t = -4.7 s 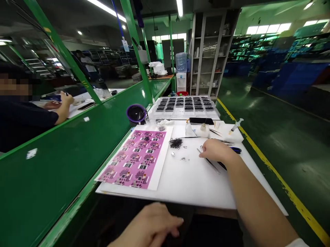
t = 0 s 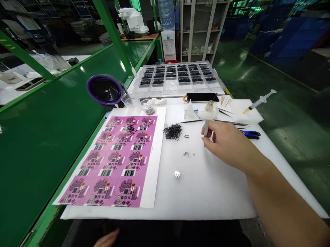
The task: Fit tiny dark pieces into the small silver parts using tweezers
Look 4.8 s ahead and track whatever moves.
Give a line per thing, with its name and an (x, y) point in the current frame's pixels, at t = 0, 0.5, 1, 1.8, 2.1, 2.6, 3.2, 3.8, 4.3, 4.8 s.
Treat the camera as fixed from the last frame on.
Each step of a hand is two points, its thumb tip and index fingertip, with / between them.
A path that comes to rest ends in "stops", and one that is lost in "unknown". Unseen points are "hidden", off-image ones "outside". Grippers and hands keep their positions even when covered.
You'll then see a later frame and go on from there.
metal tweezers: (206, 130) (218, 129) (204, 134) (205, 140) (204, 140) (204, 139) (205, 139) (213, 146) (214, 148) (216, 151)
small shiny silver part: (177, 174) (177, 174) (177, 174) (175, 166) (175, 165) (175, 163) (177, 162) (181, 157) (181, 157) (182, 155)
right hand: (207, 138)/(208, 140) (207, 140)/(207, 140) (196, 141)/(194, 143) (194, 149)/(192, 148) (194, 149)/(193, 148) (194, 148)/(193, 148) (194, 149)/(193, 149) (193, 156)/(191, 152) stops

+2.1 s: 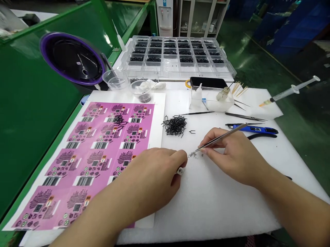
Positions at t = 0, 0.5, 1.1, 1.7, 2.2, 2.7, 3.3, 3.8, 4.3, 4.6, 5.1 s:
metal tweezers: (219, 139) (218, 138) (219, 138) (242, 153) (243, 155) (244, 159) (240, 159) (232, 139) (220, 142) stops
small shiny silver part: (180, 171) (180, 168) (182, 166) (189, 161) (190, 162) (192, 159) (191, 159) (187, 158) stops
left hand: (169, 172)/(177, 174) (173, 168)/(178, 170) (176, 165)/(178, 167) (187, 165)/(192, 163) (190, 165)/(195, 167) (191, 162)/(203, 165) (194, 159)/(196, 176) (187, 157)/(196, 156) (189, 161)/(195, 158) (194, 162)/(194, 156) (193, 161)/(193, 156)
right hand: (204, 149)/(203, 149) (204, 149)/(203, 149) (204, 150)/(203, 150) (208, 163)/(208, 159) (207, 163)/(206, 161) (209, 162)/(209, 160) (206, 163)/(206, 161) (211, 149)/(209, 147) (206, 149)/(203, 150) stops

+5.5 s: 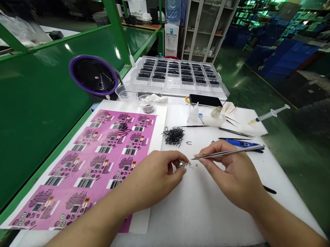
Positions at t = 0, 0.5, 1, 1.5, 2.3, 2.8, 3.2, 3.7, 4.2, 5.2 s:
metal tweezers: (226, 152) (227, 160) (225, 159) (226, 161) (234, 167) (216, 153) (213, 154) stops
left hand: (189, 167)/(191, 166) (191, 169)/(193, 169) (191, 170)/(192, 169) (190, 170)/(193, 174) (191, 168)/(202, 172) (187, 168)/(190, 161) (188, 170)/(192, 165) stops
right hand: (202, 160)/(202, 156) (200, 166)/(203, 163) (199, 165)/(202, 164) (200, 166)/(203, 164) (202, 171)/(206, 168) (201, 161)/(199, 161) (200, 162)/(199, 162) (201, 162)/(199, 162) (200, 161)/(198, 161) (199, 160)/(197, 161)

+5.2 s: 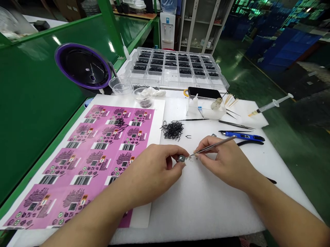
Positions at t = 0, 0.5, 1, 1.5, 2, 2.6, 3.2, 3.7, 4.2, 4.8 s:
metal tweezers: (213, 146) (234, 157) (233, 160) (230, 162) (229, 163) (233, 163) (224, 133) (208, 131) stops
small shiny silver part: (181, 158) (182, 159) (184, 163) (184, 164) (184, 163) (186, 164) (183, 162) (182, 166) (184, 166) (182, 162)
left hand: (185, 163)/(190, 159) (187, 161)/(192, 164) (189, 167)/(190, 176) (189, 168)/(187, 177) (190, 168)/(186, 178) (188, 161)/(187, 176) (187, 166)/(192, 162) (185, 168)/(195, 168) (183, 168)/(195, 166) (182, 167)/(193, 165)
right hand: (199, 153)/(197, 154) (201, 164)/(209, 159) (199, 167)/(207, 163) (199, 168)/(205, 164) (201, 168)/(205, 165) (200, 169)/(206, 163) (201, 140)/(202, 137) (192, 139)/(193, 137) stops

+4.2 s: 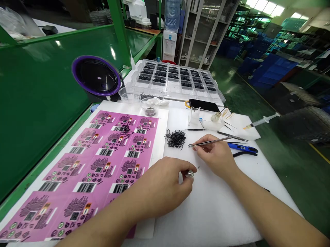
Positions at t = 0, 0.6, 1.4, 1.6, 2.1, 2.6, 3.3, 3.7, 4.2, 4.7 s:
metal tweezers: (210, 142) (209, 141) (233, 161) (233, 163) (232, 164) (234, 167) (241, 169) (240, 170) (239, 170) (235, 170)
small shiny silver part: (190, 174) (187, 170) (188, 164) stops
left hand: (190, 176)/(200, 174) (188, 175)/(198, 173) (194, 168)/(194, 169) (194, 168)/(193, 168) (195, 168)/(193, 169) (195, 168)/(193, 169) (194, 165)/(196, 169) stops
right hand: (195, 148)/(196, 147) (194, 148)/(195, 147) (203, 167)/(203, 163) (203, 169)/(203, 164) (203, 169)/(201, 166) (204, 169)/(202, 165) (205, 170)/(205, 162) (204, 171)/(206, 164) (205, 170)/(205, 165) (205, 170)/(202, 167)

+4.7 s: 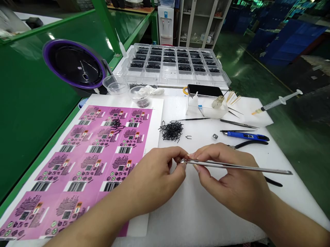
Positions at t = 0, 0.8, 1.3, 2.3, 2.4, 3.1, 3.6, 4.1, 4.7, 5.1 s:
metal tweezers: (237, 167) (233, 147) (216, 148) (217, 148) (217, 148) (216, 148) (221, 146) (255, 160) (249, 162) (248, 162)
right hand: (201, 166)/(197, 164) (207, 154)/(205, 150) (201, 156)/(197, 156) (201, 157)/(198, 156) (201, 157)/(198, 157) (200, 156)/(197, 156) (201, 154)/(200, 154) (208, 165)/(212, 159) (204, 167)/(206, 161) (205, 167)/(206, 162)

